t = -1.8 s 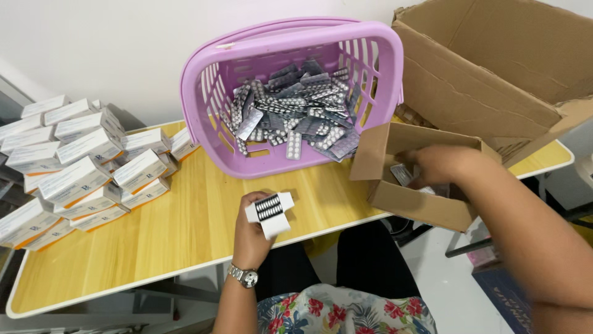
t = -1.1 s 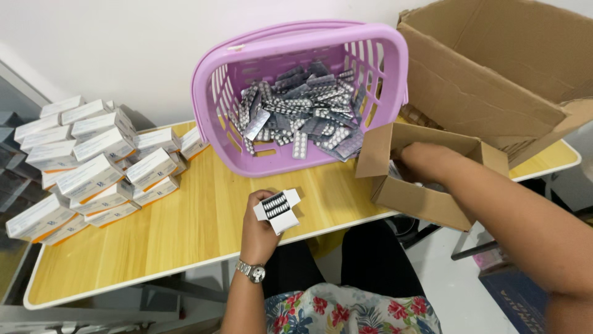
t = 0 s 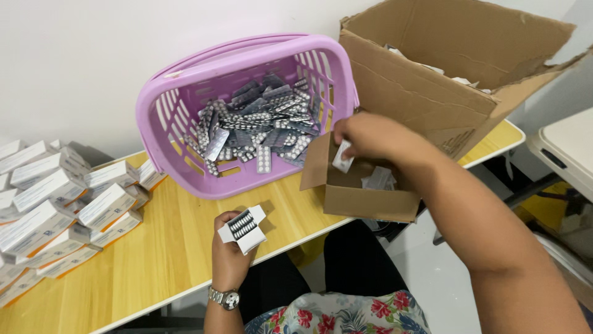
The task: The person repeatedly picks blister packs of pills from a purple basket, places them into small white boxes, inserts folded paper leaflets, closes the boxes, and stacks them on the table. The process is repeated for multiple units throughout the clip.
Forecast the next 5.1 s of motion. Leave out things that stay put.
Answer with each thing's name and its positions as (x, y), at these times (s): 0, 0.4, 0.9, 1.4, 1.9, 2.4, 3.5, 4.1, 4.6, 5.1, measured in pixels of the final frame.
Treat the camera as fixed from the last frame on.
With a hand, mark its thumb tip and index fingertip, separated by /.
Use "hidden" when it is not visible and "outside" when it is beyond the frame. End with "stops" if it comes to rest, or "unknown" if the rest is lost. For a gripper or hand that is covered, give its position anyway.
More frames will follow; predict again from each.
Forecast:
small white medicine box: (243, 229) (243, 229) (241, 231) (240, 227) (243, 229) (245, 228) (240, 232) (246, 235) (249, 235) (252, 240)
folded paper leaflet: (344, 156) (351, 148) (228, 224) (226, 217) hidden hidden hidden hidden hidden hidden
left hand: (262, 235)/(240, 216) (261, 233)/(240, 215) (259, 232)/(239, 215) (257, 230)/(235, 213) (255, 233)/(239, 210) (256, 233)/(240, 211) (254, 232)/(234, 222) (252, 239)/(236, 219) (260, 236)/(236, 228) (261, 239)/(240, 229)
right hand: (345, 159)/(338, 142) (362, 133)/(342, 129) (254, 224)/(241, 223) (254, 224)/(240, 218) (238, 221)/(225, 219) (242, 215)/(233, 216) (256, 215)/(243, 219) (256, 261)/(250, 232) (259, 239)/(253, 225) (262, 244)/(258, 235)

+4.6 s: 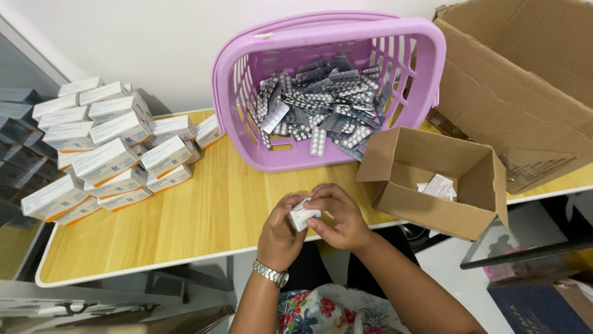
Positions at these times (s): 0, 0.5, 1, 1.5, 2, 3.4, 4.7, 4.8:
small white medicine box: (303, 216) (305, 222) (303, 223) (265, 206) (179, 194) (149, 205) stops
bunch of silver blister packs: hidden hidden hidden hidden hidden (297, 135) (262, 133) (263, 133)
left hand: (308, 219)/(290, 206) (309, 223)/(295, 208) (307, 224)/(302, 206) (266, 211)/(247, 192) (182, 211)/(163, 183) (296, 140)/(298, 125) (252, 129)/(262, 124) (251, 129)/(262, 124)
right hand: (310, 222)/(308, 207) (312, 228)/(310, 218) (308, 216)/(304, 211) (303, 200)/(292, 193) (296, 211)/(293, 203) (316, 170)/(316, 170) (297, 130)/(299, 113) (298, 129)/(298, 116)

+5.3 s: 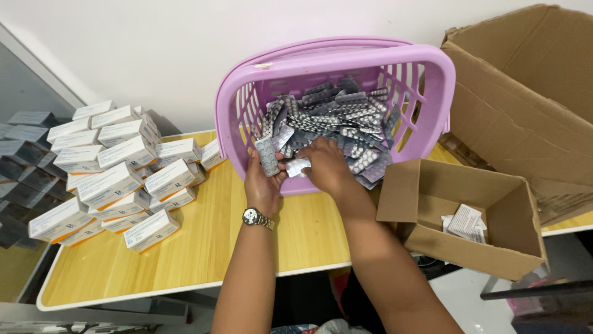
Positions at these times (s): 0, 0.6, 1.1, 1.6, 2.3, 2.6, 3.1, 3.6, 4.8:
bunch of silver blister packs: (267, 157) (268, 158) (268, 156) (266, 159) (265, 160) (274, 172) (274, 170) (276, 163) (269, 164)
silver blister pack: (297, 167) (283, 147) hidden hidden hidden hidden hidden hidden hidden
silver blister pack: hidden hidden (298, 161) (297, 176) (284, 146) (271, 166) (274, 166) hidden hidden
left hand: (253, 153)/(269, 149) (250, 153)/(271, 147) (270, 159)/(268, 147) (256, 152)/(270, 144) (255, 153)/(273, 147) (259, 154)/(280, 153) (260, 156)/(280, 152) (274, 162)/(279, 144) (252, 150)/(279, 148)
right hand: (308, 172)/(301, 159) (290, 148)/(290, 144) (309, 160)/(295, 151) (295, 175)/(297, 160) (300, 148)/(297, 143) (285, 164)/(274, 160) (288, 162)/(279, 159) (296, 159)/(282, 156) (291, 146)/(291, 139)

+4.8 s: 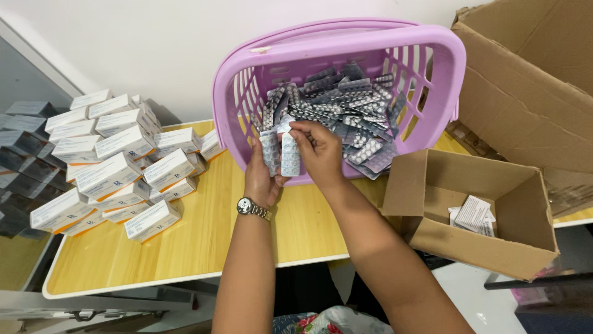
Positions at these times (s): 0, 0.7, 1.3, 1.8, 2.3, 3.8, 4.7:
silver blister pack: (290, 154) (291, 143) (288, 151) (296, 150) (303, 148) hidden hidden
left hand: (252, 138)/(280, 137) (265, 141)/(282, 135) (272, 141)/(276, 132) (272, 147)/(268, 129) (267, 141)/(276, 137) (273, 141)/(265, 130) (284, 142)/(272, 123)
right hand: (293, 134)/(292, 127) (306, 126)/(304, 114) (295, 135)/(296, 135) (294, 138)/(293, 143) (310, 130)/(310, 122) (296, 155)/(297, 140) (306, 124)/(302, 126)

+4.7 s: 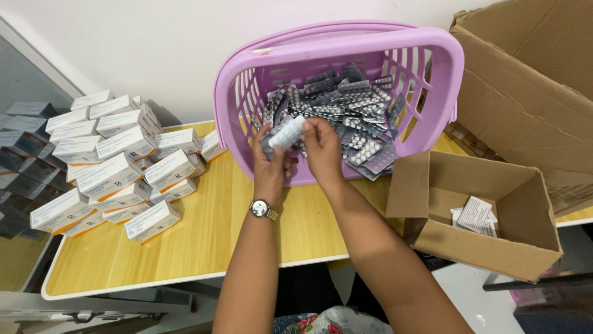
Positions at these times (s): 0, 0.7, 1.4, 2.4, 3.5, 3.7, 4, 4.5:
bunch of silver blister packs: (271, 148) (268, 149) (268, 151) (260, 147) (261, 153) (261, 152) (266, 154) (265, 149)
left hand: (282, 142)/(271, 123) (280, 157)/(266, 129) (283, 157)/(266, 131) (271, 144)/(257, 126) (267, 144)/(258, 132) (265, 144)/(257, 132) (267, 143)/(261, 133) (282, 143)/(257, 128)
right hand: (305, 125)/(301, 127) (313, 149)/(306, 126) (306, 140)/(304, 133) (286, 144)/(291, 144) (301, 149)/(301, 135) (307, 139)/(305, 135) (302, 144)/(303, 129) (316, 125)/(313, 120)

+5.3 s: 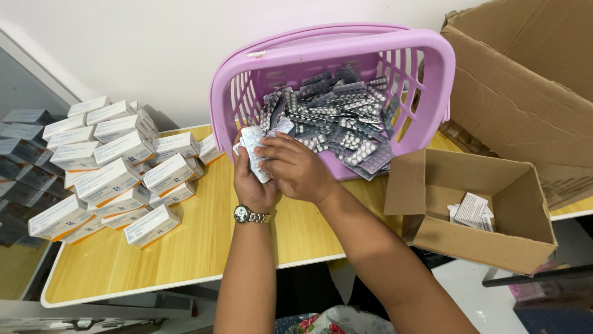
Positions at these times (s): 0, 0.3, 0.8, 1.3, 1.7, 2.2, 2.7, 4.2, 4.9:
bunch of silver blister packs: (255, 154) (256, 152) (275, 151) (256, 162) (248, 161) (251, 160) (256, 157) (261, 154) (271, 159)
silver blister pack: hidden hidden hidden hidden (278, 128) (269, 133) (266, 147) hidden hidden
left hand: (237, 148)/(245, 131) (267, 146)/(248, 129) (289, 155)/(271, 131) (260, 161)/(252, 141) (255, 163)/(244, 139) (256, 158)/(244, 135) (272, 155)/(252, 137) (269, 146)/(259, 134) (287, 169)/(272, 142)
right hand: (273, 170)/(265, 167) (293, 142)/(291, 142) (288, 139)/(284, 134) (282, 161)/(282, 154) (291, 139)/(291, 134) (288, 144)/(285, 134) (288, 143)/(285, 145) (305, 138)/(295, 140) (296, 145)/(281, 125)

